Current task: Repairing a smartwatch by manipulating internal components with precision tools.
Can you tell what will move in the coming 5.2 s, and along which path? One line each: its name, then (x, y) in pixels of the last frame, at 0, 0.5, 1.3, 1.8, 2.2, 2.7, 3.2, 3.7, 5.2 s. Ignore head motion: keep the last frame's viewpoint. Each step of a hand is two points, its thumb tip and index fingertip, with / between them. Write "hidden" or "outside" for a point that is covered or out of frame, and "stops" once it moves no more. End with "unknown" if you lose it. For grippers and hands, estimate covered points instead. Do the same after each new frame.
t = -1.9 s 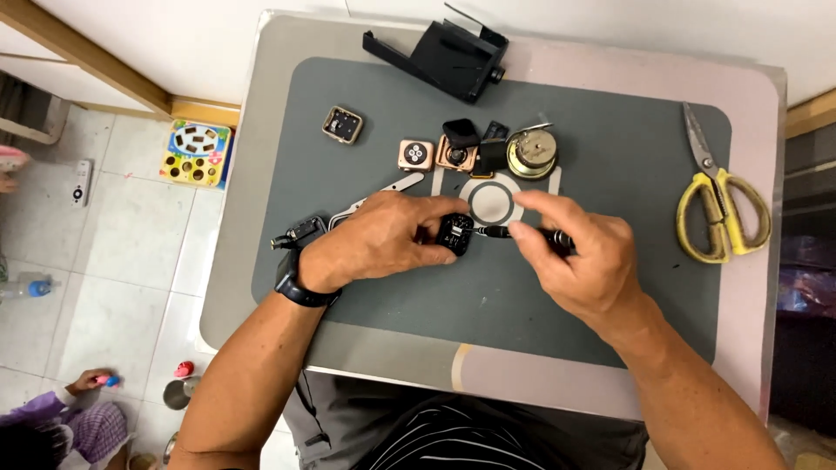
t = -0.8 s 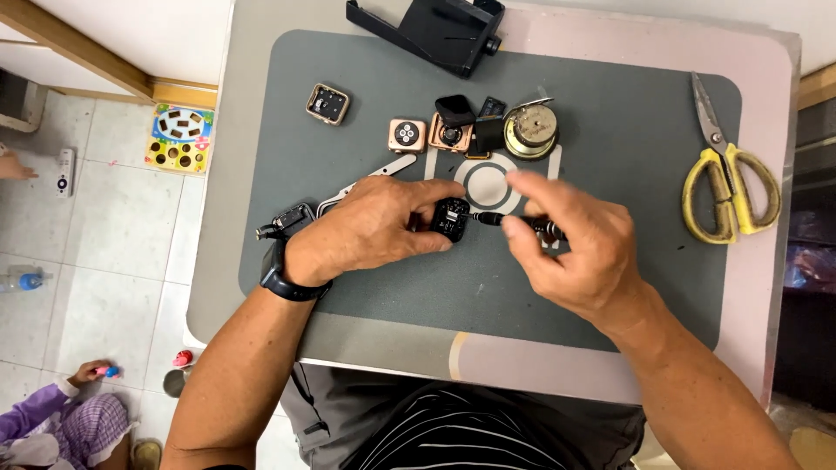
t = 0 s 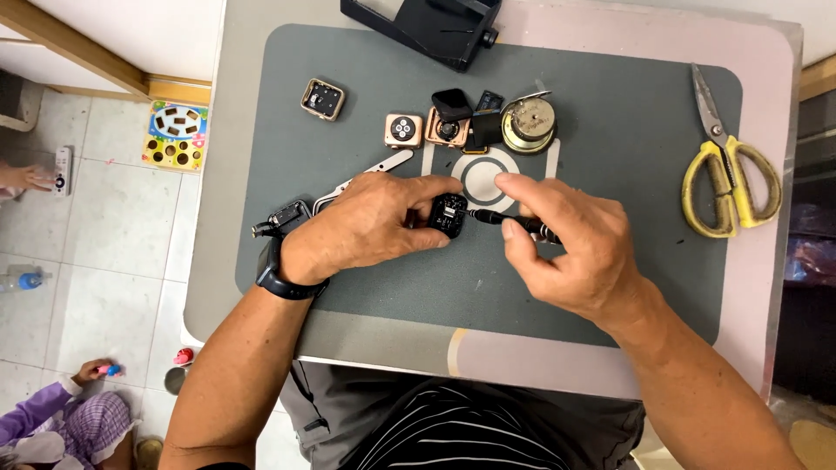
right hand: (508, 213)/(500, 181) (510, 212)/(504, 189) (508, 212)/(499, 180) (513, 213)/(506, 190) (511, 211)/(504, 189) (500, 214)/(497, 203) (509, 211)/(502, 188) (510, 210)/(500, 180) (495, 219)/(489, 188)

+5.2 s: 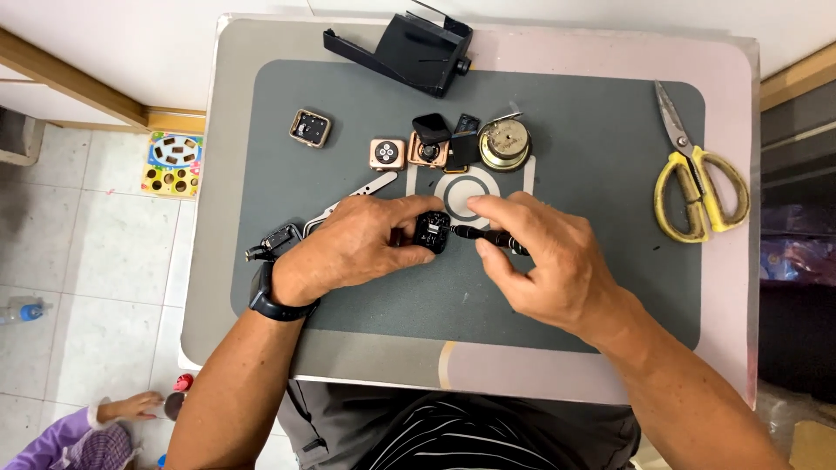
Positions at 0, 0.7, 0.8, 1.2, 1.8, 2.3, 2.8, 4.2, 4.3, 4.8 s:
right hand: (476, 234)/(467, 206) (483, 232)/(474, 200) (487, 227)/(480, 205) (486, 230)/(486, 227) (487, 229)/(489, 232) (485, 233)/(473, 217) (491, 229)/(479, 207) (491, 222)/(488, 196) (491, 227)/(482, 191) (493, 226)/(487, 202)

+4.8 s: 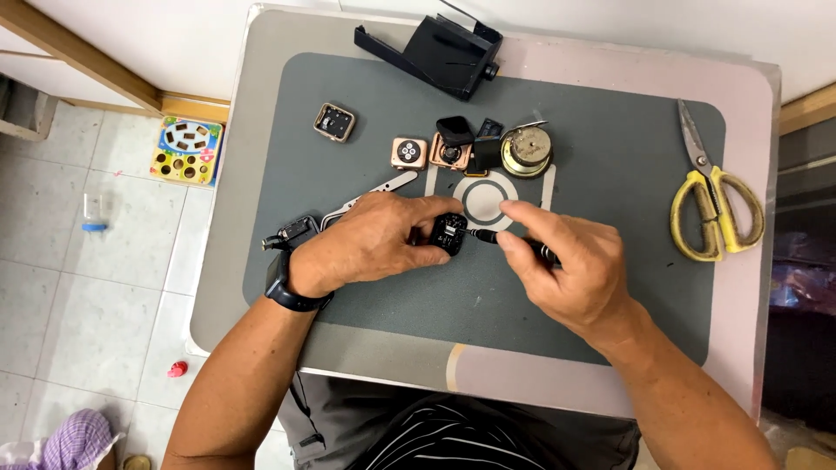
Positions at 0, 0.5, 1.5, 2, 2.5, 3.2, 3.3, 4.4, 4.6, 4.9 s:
right hand: (511, 232)/(507, 208) (505, 237)/(499, 199) (508, 245)/(509, 184) (506, 234)/(518, 238) (500, 240)/(506, 226) (500, 243)/(492, 225) (506, 238)/(508, 246) (512, 232)/(503, 217) (513, 237)/(500, 203) (513, 231)/(505, 211)

